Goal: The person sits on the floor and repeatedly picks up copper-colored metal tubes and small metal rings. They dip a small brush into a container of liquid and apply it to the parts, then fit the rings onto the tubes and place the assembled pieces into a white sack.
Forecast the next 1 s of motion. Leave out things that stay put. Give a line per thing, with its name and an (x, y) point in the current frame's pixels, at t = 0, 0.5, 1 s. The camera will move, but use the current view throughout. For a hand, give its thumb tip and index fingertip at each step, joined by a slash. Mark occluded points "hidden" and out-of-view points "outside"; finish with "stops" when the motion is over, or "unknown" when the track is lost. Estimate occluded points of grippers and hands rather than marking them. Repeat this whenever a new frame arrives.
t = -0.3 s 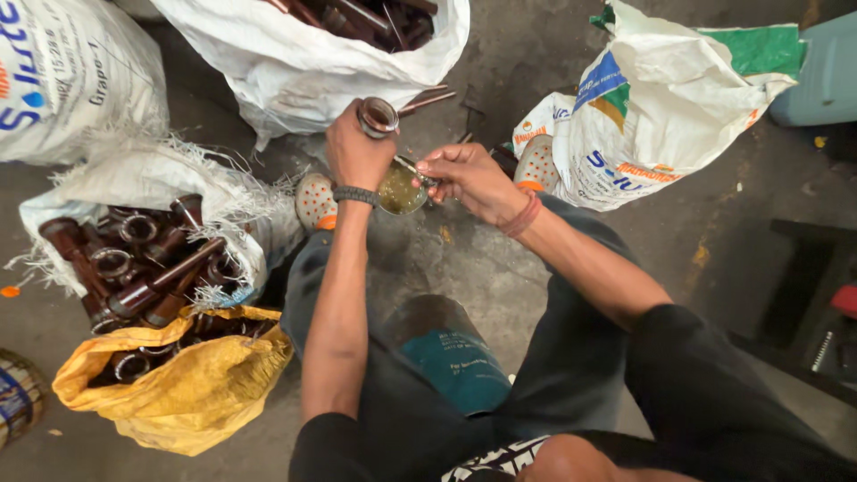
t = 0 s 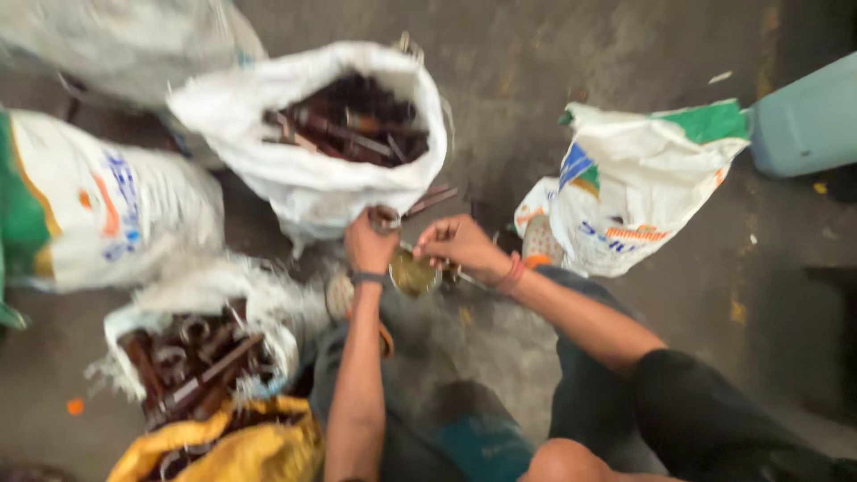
copper-colored metal tube: (384, 220) (409, 227) (362, 237)
left hand: (396, 224)/(382, 212) (412, 222)/(409, 215) (415, 242)/(414, 225)
right hand: (419, 251)/(422, 251) (439, 236)/(432, 230) (442, 242)/(431, 234)

